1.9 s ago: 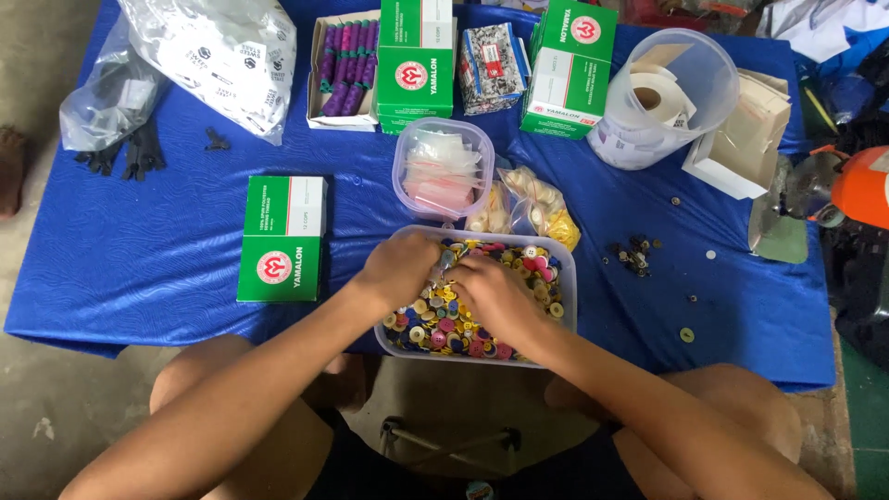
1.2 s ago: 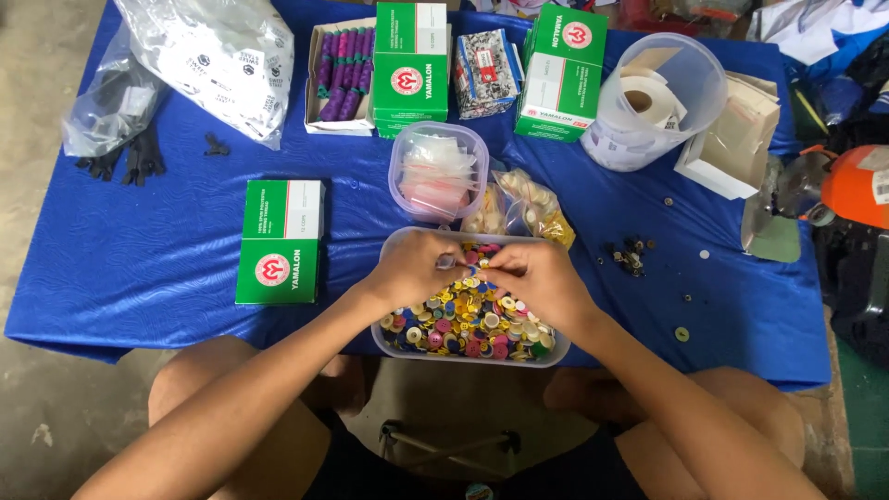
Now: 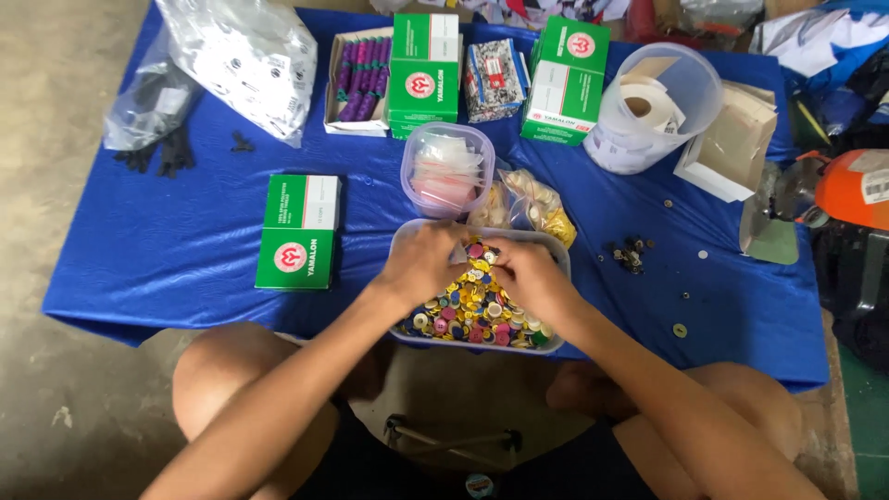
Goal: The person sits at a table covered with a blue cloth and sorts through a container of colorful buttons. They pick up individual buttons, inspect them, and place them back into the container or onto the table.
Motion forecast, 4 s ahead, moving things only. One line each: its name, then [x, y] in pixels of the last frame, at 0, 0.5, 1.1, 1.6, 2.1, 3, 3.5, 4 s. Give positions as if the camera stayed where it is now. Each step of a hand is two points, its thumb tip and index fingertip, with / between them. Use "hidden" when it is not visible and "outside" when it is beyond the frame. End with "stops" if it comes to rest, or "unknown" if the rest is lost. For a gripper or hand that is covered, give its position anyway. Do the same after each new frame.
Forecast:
small clear plastic bag: [457, 254] [455, 298] [448, 297] [447, 296] [448, 288] [449, 293] [452, 298] [452, 304]
left hand: [466, 266]/[466, 249] [452, 309]/[462, 275] [450, 302]/[461, 283] [454, 298]/[462, 292] [476, 289]/[478, 276] [474, 298]/[470, 284] [483, 305]/[477, 287] [467, 308]/[478, 272]
right hand: [492, 271]/[482, 251] [483, 286]/[479, 280] [494, 288]/[485, 279] [480, 297]/[474, 293] [484, 288]/[480, 277] [485, 301]/[474, 283] [492, 292]/[485, 278] [471, 309]/[447, 290]

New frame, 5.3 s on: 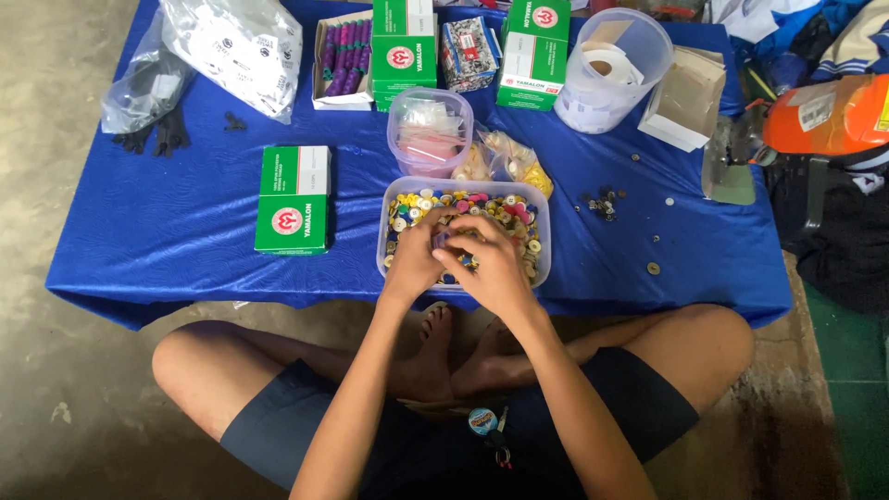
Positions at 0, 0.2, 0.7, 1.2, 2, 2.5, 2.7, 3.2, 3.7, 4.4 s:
blue button: hidden hidden hidden hidden [495, 237] [467, 241] [468, 243] [469, 240] hidden hidden
left hand: [462, 247]/[462, 215] [464, 234]/[463, 226] [459, 245]/[448, 228] [461, 247]/[450, 230] [462, 253]/[456, 237] [459, 253]/[465, 240] [457, 250]/[466, 241] [463, 244]/[471, 241] [468, 256]/[468, 241] [445, 224]/[438, 224]
right hand: [440, 242]/[444, 242] [461, 224]/[461, 223] [477, 252]/[469, 242] [498, 240]/[485, 237] [487, 241]/[480, 228] [477, 247]/[466, 234] [479, 246]/[467, 233] [476, 245]/[466, 233] [482, 244]/[475, 235] [496, 233]/[491, 216]

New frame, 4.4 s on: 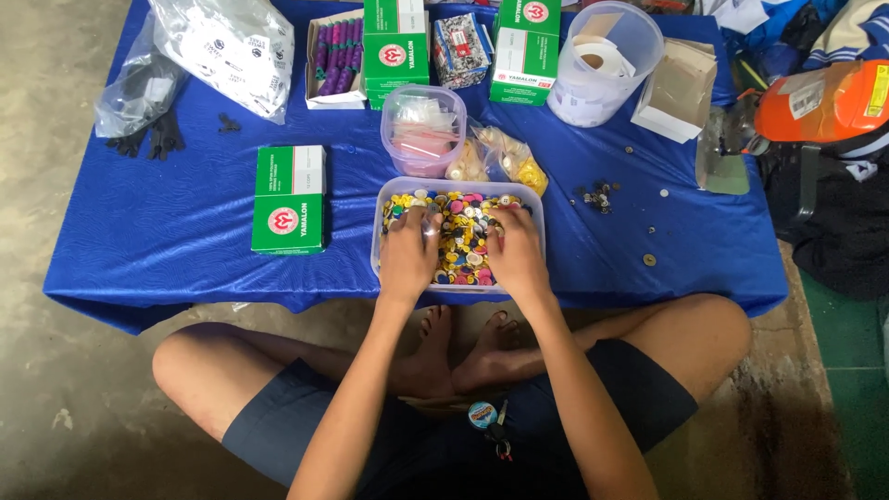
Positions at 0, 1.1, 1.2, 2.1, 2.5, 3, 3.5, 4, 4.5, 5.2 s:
small clear plastic bag: [431, 226] [428, 225] [427, 221] [396, 220] [416, 226] [416, 229] [419, 230] [432, 239] stops
left hand: [440, 219]/[433, 220] [437, 212]/[443, 219] [434, 210]/[439, 216] [395, 204]/[413, 211] [428, 220]/[423, 224] [424, 225]/[426, 230] [434, 228]/[433, 228] [453, 239]/[457, 228] [448, 238]/[457, 229] [448, 232]/[456, 226]
right hand: [491, 227]/[486, 211] [441, 257]/[455, 216] [444, 249]/[454, 214] [448, 247]/[445, 238] [450, 249]/[446, 246] [439, 257]/[446, 241] [445, 247]/[441, 242] [457, 245]/[456, 233] [462, 240]/[458, 228] [465, 235]/[467, 226]

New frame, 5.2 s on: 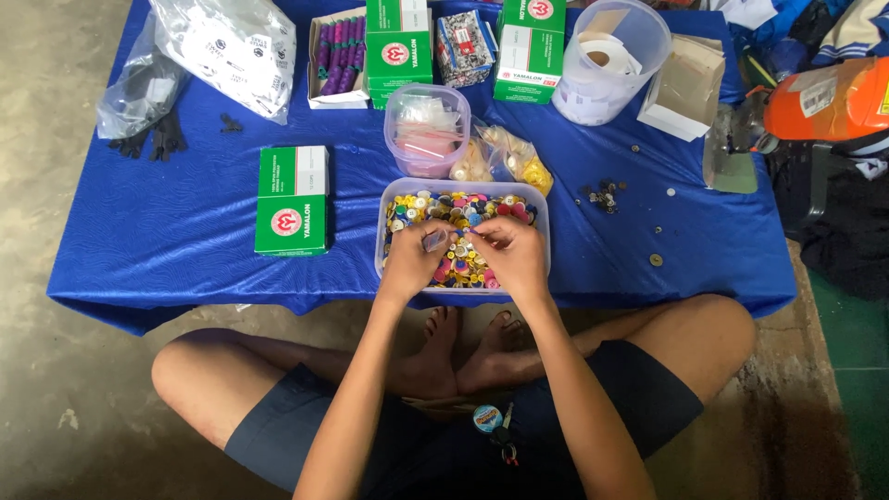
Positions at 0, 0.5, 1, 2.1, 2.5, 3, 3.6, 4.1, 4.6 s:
small clear plastic bag: [433, 240] [436, 244] [444, 251] [429, 243] [427, 233] [427, 230] [432, 235] [428, 260] [433, 242]
left hand: [453, 233]/[461, 227] [457, 239]/[464, 230] [461, 251]/[459, 252] [433, 241]/[441, 244] [429, 234]/[440, 225] [428, 236]/[433, 205] [435, 231]/[442, 208] [432, 246]/[439, 239] [446, 245]/[436, 215]
right hand: [470, 236]/[472, 227] [466, 236]/[463, 231] [455, 244]/[447, 243] [462, 248]/[458, 238] [489, 214]/[480, 211] [505, 216]/[500, 210] [487, 226]/[484, 213] [495, 256]/[478, 241] [501, 226]/[502, 228]

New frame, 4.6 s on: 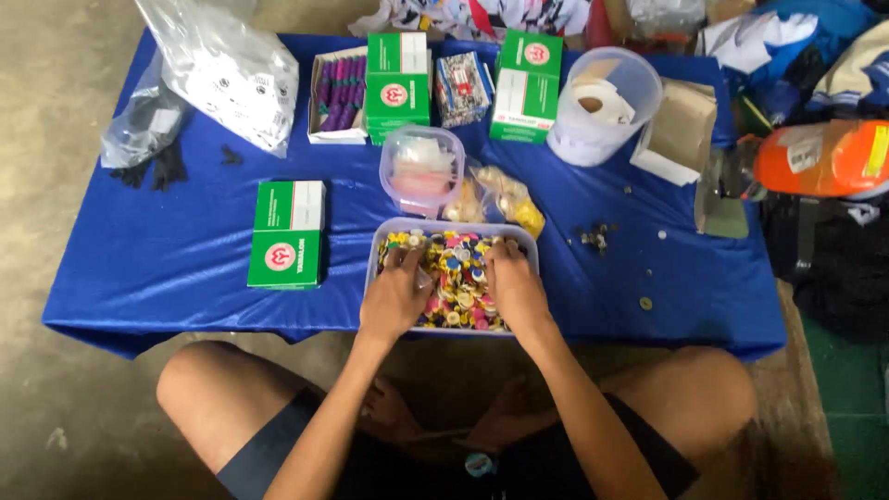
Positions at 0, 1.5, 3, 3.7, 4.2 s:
small clear plastic bag: [421, 279] [422, 278] [443, 294] [426, 282] [423, 278]
left hand: [433, 283]/[425, 253] [442, 274]/[445, 267] [457, 302]/[467, 288] [442, 278]/[448, 275] [436, 273]/[442, 264]
right hand: [488, 265]/[489, 267] [465, 276]/[461, 251] [476, 273]/[467, 257] [478, 275]/[474, 264] [473, 271]/[461, 258]

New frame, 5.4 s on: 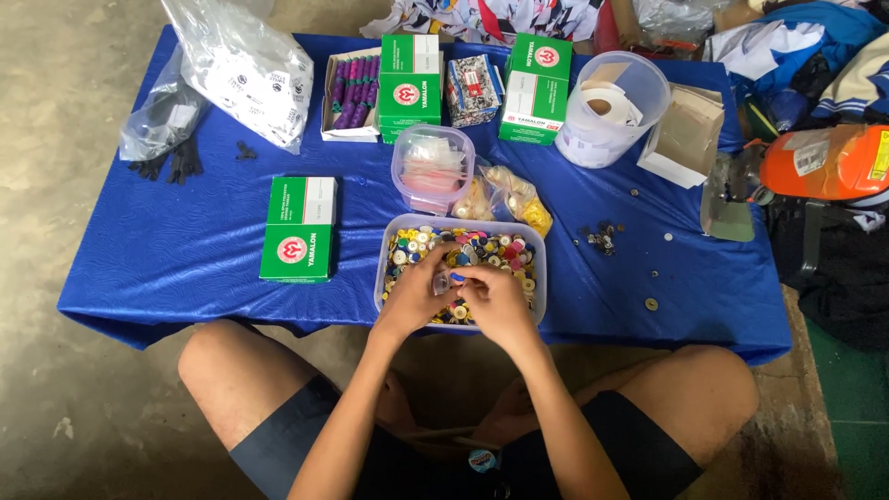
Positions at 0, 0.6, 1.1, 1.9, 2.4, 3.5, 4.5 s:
small clear plastic bag: [443, 282] [436, 273] [421, 259] [423, 252] [429, 254] [425, 252] [431, 259]
left hand: [457, 294]/[459, 246] [457, 284]/[451, 245] [430, 259]/[425, 244] [443, 234]/[444, 236] [451, 248]/[457, 247] [446, 241]/[449, 241] [457, 251]/[464, 248]
right hand: [467, 288]/[450, 271] [454, 275]/[443, 266] [490, 269]/[487, 255] [449, 281]/[473, 251] [452, 284]/[468, 249] [469, 260]/[463, 248] [463, 269]/[467, 249]

